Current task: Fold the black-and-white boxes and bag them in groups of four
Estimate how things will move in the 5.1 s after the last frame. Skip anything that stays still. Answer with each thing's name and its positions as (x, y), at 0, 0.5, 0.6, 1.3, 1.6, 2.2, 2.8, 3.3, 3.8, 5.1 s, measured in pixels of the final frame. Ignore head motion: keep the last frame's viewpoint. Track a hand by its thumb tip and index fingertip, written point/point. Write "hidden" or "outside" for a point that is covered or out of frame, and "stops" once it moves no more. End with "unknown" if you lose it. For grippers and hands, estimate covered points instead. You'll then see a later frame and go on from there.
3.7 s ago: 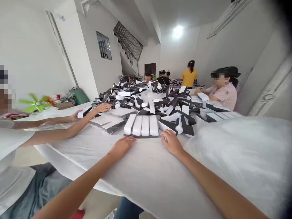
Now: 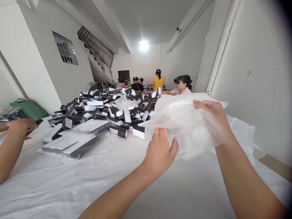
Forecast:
bundle of translucent plastic bags: (185, 119) (180, 120) (186, 113) (166, 119) (162, 120) (166, 120) (170, 125) stops
single clear plastic bag: hidden hidden hidden hidden hidden hidden (134, 143) (130, 138) (128, 145) (127, 144)
left hand: (175, 139)/(172, 134) (178, 150)/(182, 147) (186, 163)/(192, 159) (161, 141)/(158, 139) (152, 137)/(151, 140) unknown

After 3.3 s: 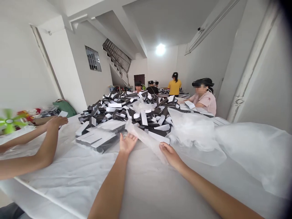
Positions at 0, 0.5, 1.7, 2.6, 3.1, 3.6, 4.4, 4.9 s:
single clear plastic bag: (147, 140) (145, 146) (145, 145) (148, 148) (151, 151) stops
left hand: (123, 132)/(132, 129) (136, 141)/(135, 141) (151, 155)/(154, 157) (146, 148)/(145, 150) (134, 148)/(138, 146) (134, 149)/(138, 147) (141, 148)/(142, 146) (135, 146)/(136, 144)
right hand: (160, 146)/(160, 152) (161, 146)/(161, 151) (162, 145)/(159, 147) (156, 155)/(156, 153) unknown

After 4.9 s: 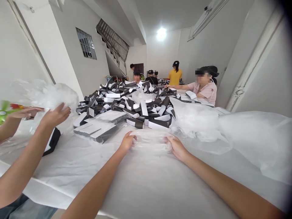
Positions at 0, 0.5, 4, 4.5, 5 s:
single clear plastic bag: (151, 142) (153, 149) (153, 145) (153, 148) (152, 148)
crumpled bundle of plastic bags: (55, 100) (55, 100) (91, 163) (152, 38) (278, 145)
left hand: (136, 136)/(137, 134) (138, 145)/(145, 137) (151, 150)/(150, 142) stops
right hand: (165, 136)/(165, 137) (160, 144)/(159, 140) (99, 169)/(97, 155) (173, 61)/(170, 28) (203, 135)/(209, 146)

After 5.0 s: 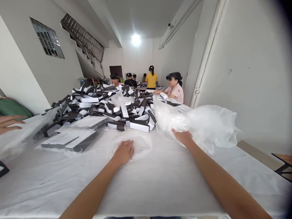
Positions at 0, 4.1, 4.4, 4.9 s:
single clear plastic bag: (135, 147) (133, 144) (126, 135) (126, 135)
crumpled bundle of plastic bags: (208, 127) (177, 133) stops
black-and-white folded box: (139, 126) (139, 126) (137, 125) (133, 114)
left hand: (133, 148)/(133, 141) (130, 147)/(128, 154) (135, 152)/(139, 154) (117, 129)/(124, 123)

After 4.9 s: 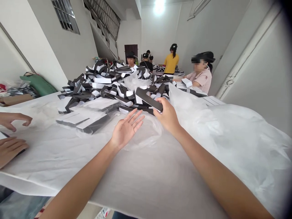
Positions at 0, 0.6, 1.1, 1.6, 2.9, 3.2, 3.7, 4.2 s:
black-and-white folded box: (149, 100) (126, 121) (127, 120) (119, 116) (120, 113) (120, 117) (120, 117) (131, 121)
black-and-white folded box: hidden (147, 110) (146, 104) (108, 96) (127, 102) (126, 107) (126, 110) (133, 111)
left hand: (129, 116)/(137, 109) (116, 113)/(134, 114) (120, 114)/(133, 114) (111, 112)/(126, 108) (118, 111)/(128, 106) (120, 112)/(131, 108) (118, 111)/(129, 108) (133, 120)/(135, 116)
right hand: (155, 110)/(152, 104) (156, 112)/(156, 106) (159, 102)/(156, 100) (134, 107)/(128, 111) (134, 117)/(134, 103) (132, 121)/(131, 109) (131, 124)/(131, 111) (132, 113)/(133, 105)

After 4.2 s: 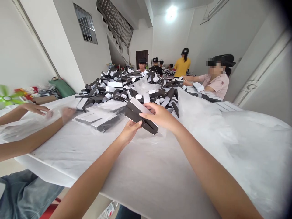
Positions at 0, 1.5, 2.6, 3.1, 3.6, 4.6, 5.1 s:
single clear plastic bag: (151, 135) (139, 124) (133, 120) (122, 116) (141, 109) (152, 131) (144, 131)
black-and-white folded box: (140, 120) (147, 135) (129, 119) (121, 119) (137, 111) (146, 139) (133, 128)
black-and-white folded box: (142, 112) (150, 127) (132, 115) (121, 114) (140, 108) (147, 135) (135, 125)
left hand: (142, 120)/(144, 117) (129, 121)/(130, 116) (116, 118)/(115, 115) unknown
right hand: (141, 113)/(142, 106) (162, 139)/(161, 137) (138, 128)/(139, 125) (135, 121)/(132, 123) (140, 125)/(145, 113) (144, 142)/(146, 134) (142, 136)/(140, 135)

